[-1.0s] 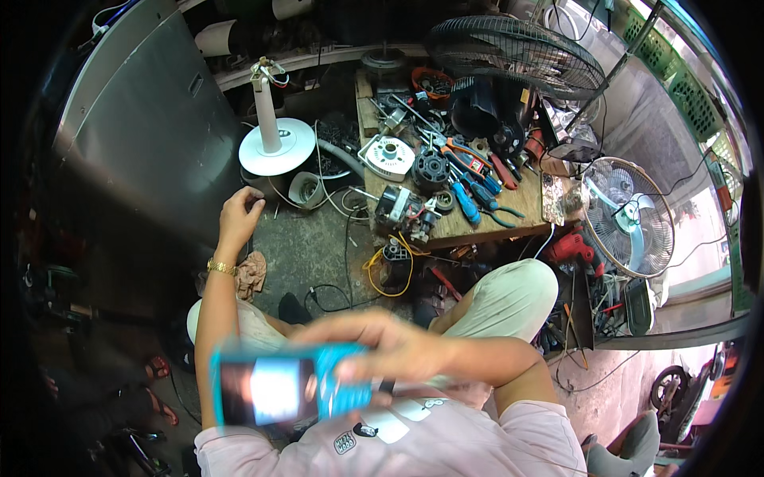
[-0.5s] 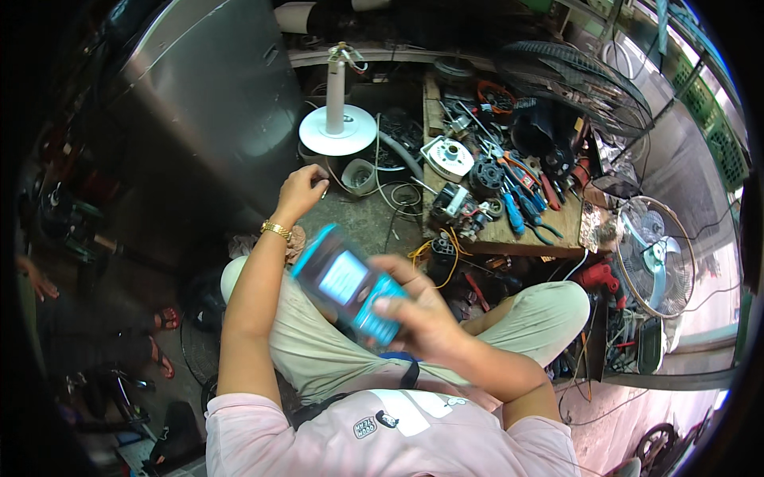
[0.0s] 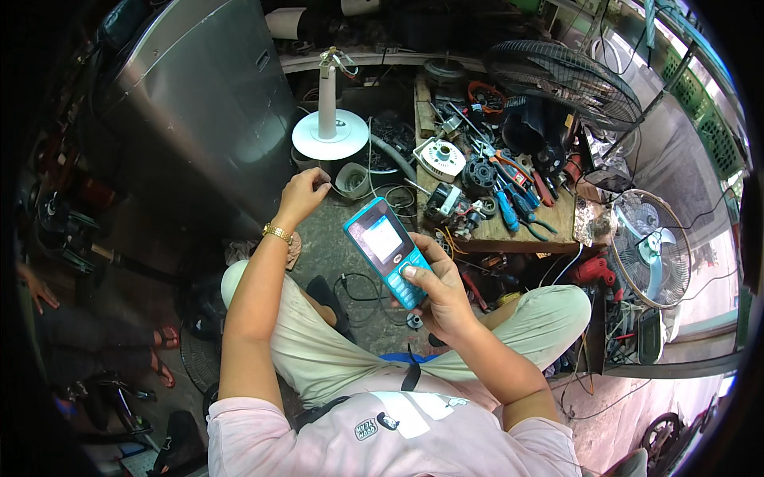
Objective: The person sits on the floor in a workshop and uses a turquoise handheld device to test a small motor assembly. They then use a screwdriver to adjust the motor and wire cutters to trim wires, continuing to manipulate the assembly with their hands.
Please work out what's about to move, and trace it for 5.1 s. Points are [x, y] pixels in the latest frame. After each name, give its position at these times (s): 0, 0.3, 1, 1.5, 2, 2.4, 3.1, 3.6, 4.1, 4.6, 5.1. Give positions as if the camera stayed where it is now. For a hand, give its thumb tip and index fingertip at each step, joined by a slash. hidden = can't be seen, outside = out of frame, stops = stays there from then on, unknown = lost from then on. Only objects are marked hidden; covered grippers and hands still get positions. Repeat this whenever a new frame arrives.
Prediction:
turquoise mobile phone: [388, 253] [390, 263] [434, 254] [421, 306] hidden hidden [571, 220] [568, 217] stops
long screwdriver with blue and black handle: [510, 187] [510, 187] [510, 187] [510, 187] [510, 187] [510, 187] [510, 187] [510, 187] [506, 185] [528, 189] [521, 232]
left hand: [328, 186]/[325, 181] [327, 186]/[323, 180] [329, 192]/[327, 186] [337, 195]/[334, 190] [336, 215]/[332, 210] [336, 217]/[334, 211] [446, 200]/[443, 182] [449, 203]/[447, 189] [447, 204]/[447, 187] [450, 203]/[449, 185] [441, 192]/[443, 189]
right hand: [405, 268]/[401, 239] [411, 281]/[395, 249] [441, 291]/[430, 247] [453, 323]/[424, 272] [437, 438]/[374, 473] [444, 422]/[393, 469] [580, 223]/[579, 217] [538, 200]/[541, 191] [500, 215]/[511, 204] [534, 203]/[538, 196] [534, 256]/[530, 239]

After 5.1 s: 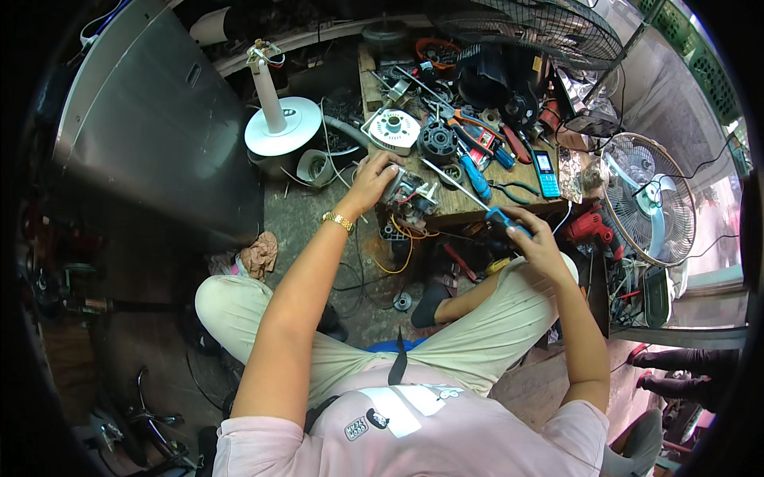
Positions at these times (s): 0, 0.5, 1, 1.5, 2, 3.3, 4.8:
long screwdriver with blue and black handle: [486, 209] [471, 212] [470, 208] [470, 204] [469, 208] [451, 156] [468, 203]
left hand: [395, 170]/[399, 165] [389, 164]/[393, 160] [384, 162]/[389, 161] [385, 162]/[392, 157] [382, 162]/[388, 157] [386, 160]/[393, 159] [388, 165]/[396, 164]
right hand: [511, 229]/[506, 208] [495, 230]/[487, 214] [495, 227]/[484, 212] [500, 214]/[487, 209] [496, 224]/[486, 215] [423, 192]/[439, 184] [491, 222]/[483, 205]

